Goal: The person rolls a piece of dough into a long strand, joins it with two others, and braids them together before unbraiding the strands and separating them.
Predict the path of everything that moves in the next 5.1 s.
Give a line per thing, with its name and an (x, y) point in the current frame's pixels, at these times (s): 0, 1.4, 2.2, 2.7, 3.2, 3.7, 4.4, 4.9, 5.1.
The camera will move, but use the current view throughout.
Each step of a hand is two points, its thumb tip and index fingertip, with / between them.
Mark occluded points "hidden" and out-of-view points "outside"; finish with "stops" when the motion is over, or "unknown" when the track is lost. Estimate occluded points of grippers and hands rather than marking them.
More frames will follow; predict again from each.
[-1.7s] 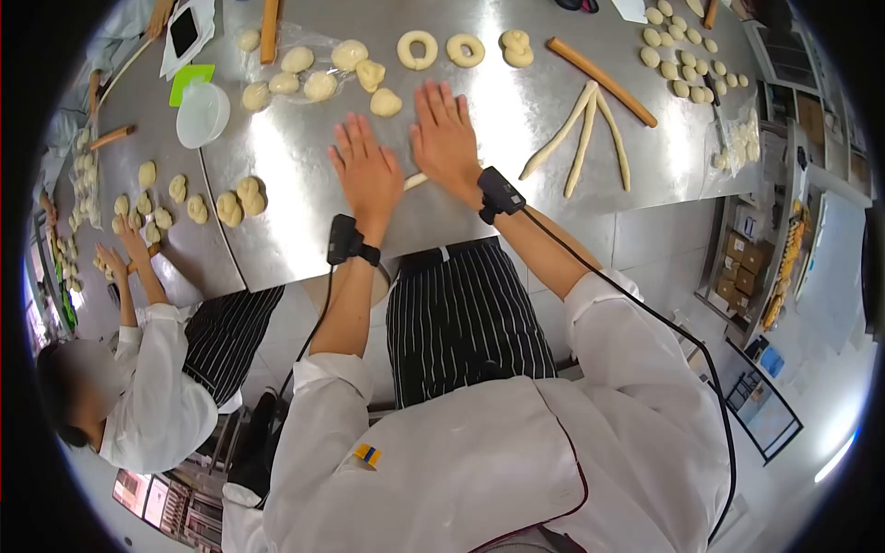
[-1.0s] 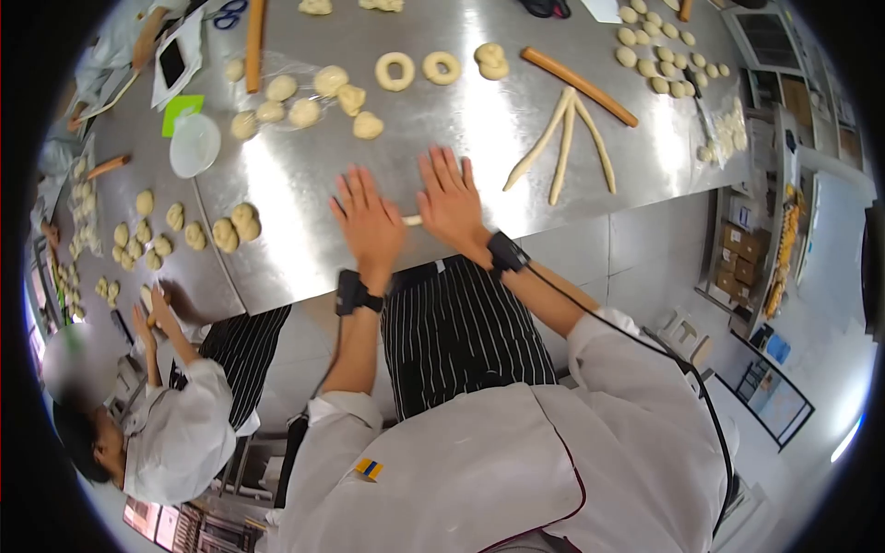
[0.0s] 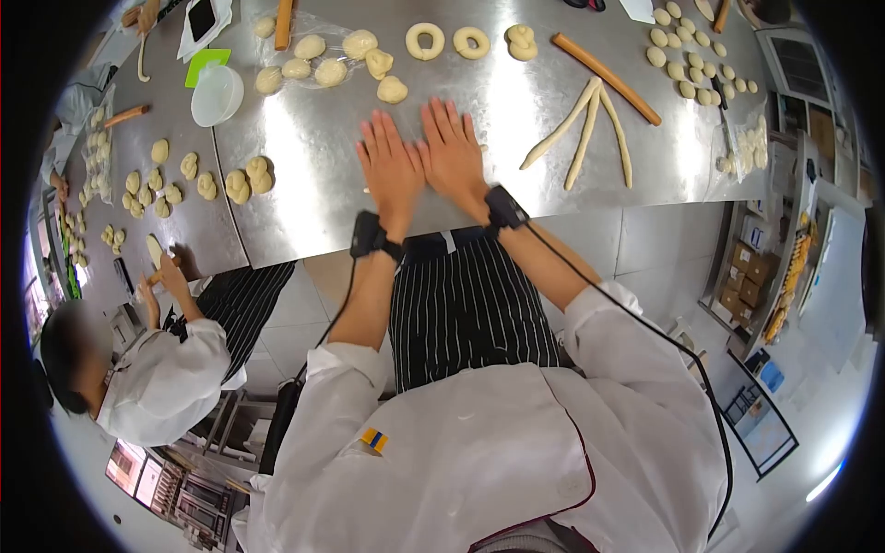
long dough strand: (422, 167) (424, 188) (423, 169) (425, 167) (419, 154) (424, 174) (414, 144) (428, 139) (426, 139)
wooden rolling pin: (608, 77) (608, 77) (608, 77) (608, 77) (608, 77) (608, 77) (608, 77) (605, 74) (593, 66)
left hand: (408, 146)/(384, 118) (403, 174)/(377, 147) (398, 147)/(376, 117) (396, 147)/(376, 118) (359, 118)/(338, 97) (404, 169)/(388, 139) (368, 108)/(352, 84) (444, 165)/(440, 126) (467, 148)/(468, 118)
right hand: (422, 145)/(428, 109) (414, 164)/(424, 123) (421, 130)/(429, 92) (428, 128)/(432, 92) (439, 91)/(439, 65) (439, 159)/(443, 122) (426, 102)/(429, 65) (623, 97)/(633, 73) (613, 86)/(614, 66)

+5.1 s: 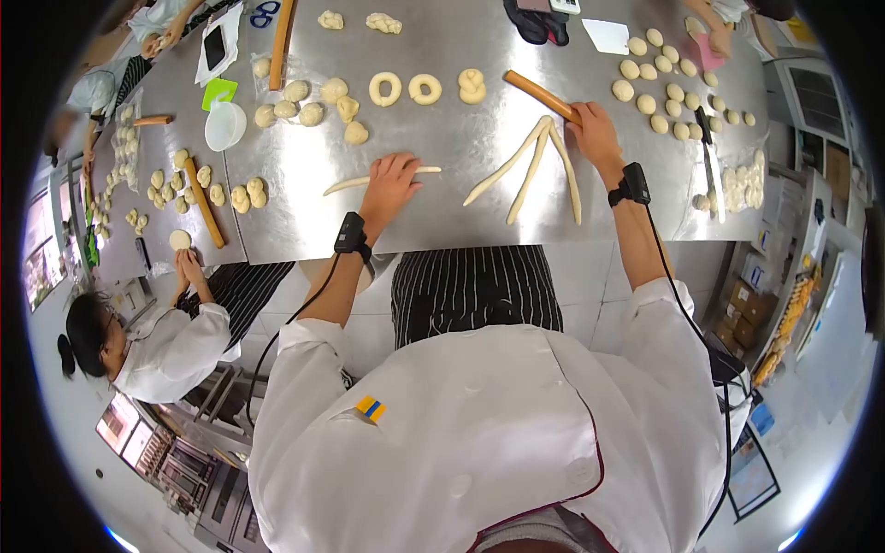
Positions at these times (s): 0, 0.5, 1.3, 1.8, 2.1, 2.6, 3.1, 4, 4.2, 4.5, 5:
long dough strand: (380, 177) (368, 174) (580, 173) (602, 174) (610, 170) (579, 151) (575, 155) (575, 156) (574, 158) (572, 167) (577, 165)
wooden rolling pin: (552, 102) (556, 86) (563, 75) stops
left hand: (416, 185)/(417, 159) (399, 167)/(399, 151) (586, 126)/(596, 128) (551, 128)/(546, 112) (595, 171)/(606, 154) (555, 135)/(562, 130) (548, 126)/(551, 122) (546, 121)/(544, 116) (541, 116)/(538, 109) (543, 125)/(535, 116) (544, 117)/(533, 109)
right hand: (569, 123)/(571, 103) (566, 98)/(567, 80) (568, 213)/(569, 207) (606, 187)/(602, 179) (621, 182)/(617, 175) (597, 173)/(593, 168) (588, 177)/(585, 175) (590, 184)/(587, 180) (590, 188)/(587, 183) (592, 200)/(588, 191) (603, 198)/(602, 186)

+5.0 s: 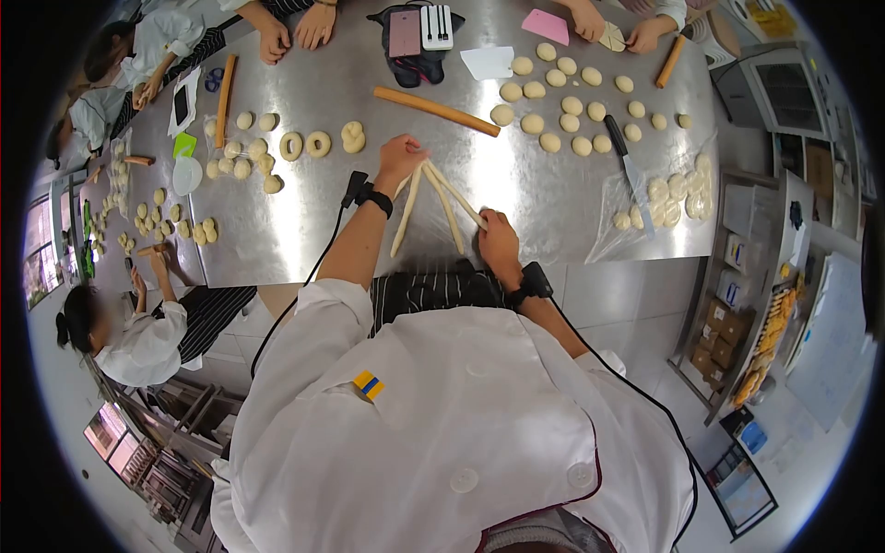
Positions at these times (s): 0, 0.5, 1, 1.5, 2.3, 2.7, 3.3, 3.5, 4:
left hand: (426, 154)/(416, 147) (428, 155)/(417, 153) (424, 147)/(406, 143) (412, 139)/(401, 138) (434, 156)/(414, 155) (429, 154)/(413, 155) (396, 223)/(389, 211) (411, 235)/(400, 224) (401, 234)/(395, 225)
right hand: (485, 225)/(484, 214) (492, 223)/(492, 214) (491, 220)/(496, 215) (490, 216)/(493, 214) (482, 219)/(487, 207) (484, 218)/(488, 208) (487, 208)/(488, 203) (484, 206)/(481, 202) (465, 204)/(459, 214)

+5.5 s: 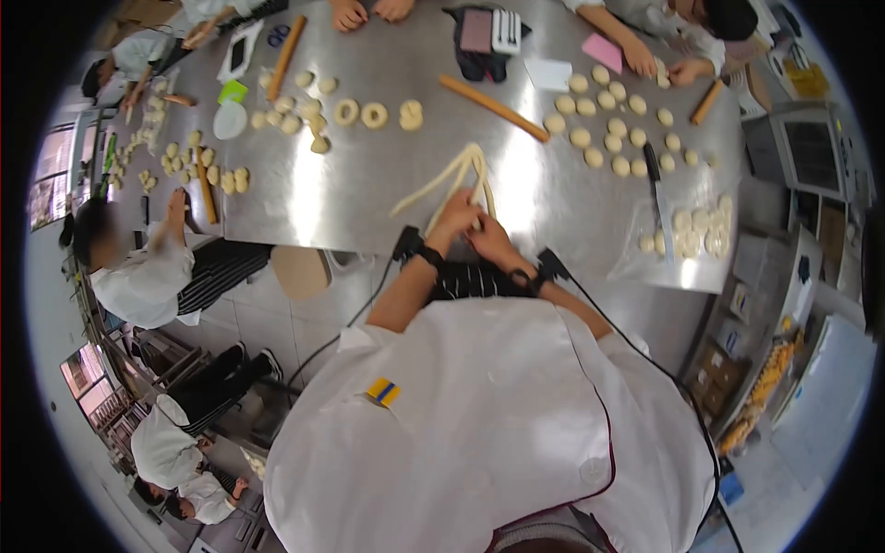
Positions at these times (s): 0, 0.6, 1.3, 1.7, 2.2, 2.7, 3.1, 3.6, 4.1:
long dough strand: (488, 194) (488, 192) (488, 198) (489, 199) (488, 195) (485, 183) (483, 176) (487, 193) (487, 193)
long dough strand: (477, 189) (476, 188) (467, 197) (467, 197) (467, 192) (467, 189) (466, 190) (463, 202) (466, 195)
left hand: (481, 210)/(479, 201) (467, 213)/(472, 190) (451, 203)/(448, 192) (442, 215)/(441, 197) (465, 211)/(458, 198) (461, 221)/(455, 207) (448, 210)/(443, 197) (441, 223)/(438, 210) (438, 229)/(434, 211)
right hand: (465, 231)/(465, 220) (491, 205)/(496, 195) (493, 174)/(502, 163) (499, 211)/(502, 192) (492, 204)/(494, 184) (486, 209)/(491, 178) (484, 201)/(490, 169) (465, 222)/(469, 213) (448, 221)/(461, 221)

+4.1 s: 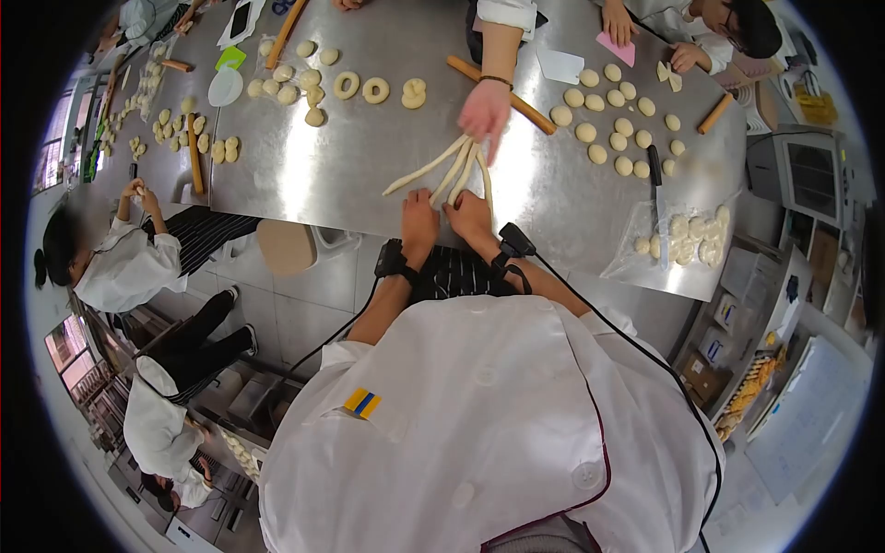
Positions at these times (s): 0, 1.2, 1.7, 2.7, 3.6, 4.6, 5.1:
long dough strand: (449, 176) (445, 181) (448, 177) (475, 180) (478, 186) (484, 170) (484, 170)
left hand: (432, 212)/(429, 194) (432, 205)/(427, 189) (429, 209)/(427, 197) (455, 211)/(445, 193) (438, 209)/(434, 196) (471, 165)/(463, 155) (433, 166)/(430, 153)
right hand: (443, 205)/(456, 206) (448, 207)/(458, 206) (446, 205)/(459, 202) (474, 205)/(471, 213) (474, 216)/(480, 215) (473, 230)/(487, 231) (489, 201)/(497, 203)

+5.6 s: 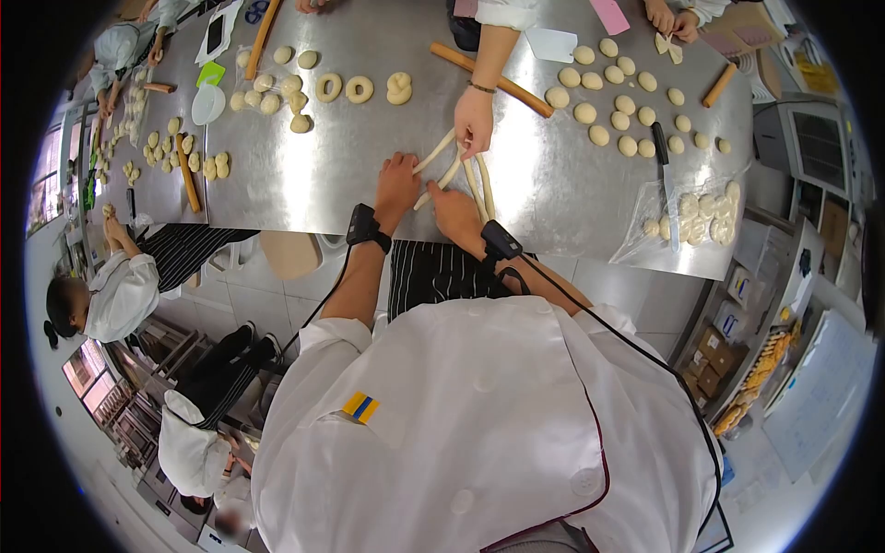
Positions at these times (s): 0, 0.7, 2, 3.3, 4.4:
long dough strand: (487, 182) (487, 182) (487, 182) (478, 152) (480, 164)
long dough strand: (422, 165) (426, 162) (457, 178) (460, 189) (460, 191)
long dough strand: (473, 185) (473, 185) (473, 185) (464, 141) (454, 158)
left hand: (416, 174)/(415, 162) (418, 179)/(420, 165) (465, 223)/(462, 213) (452, 157)/(451, 145) (429, 192)/(433, 162)
right hand: (438, 206)/(435, 192) (427, 184)/(429, 170) (414, 187)/(415, 177) (457, 162)/(465, 161) (480, 201)/(487, 187)

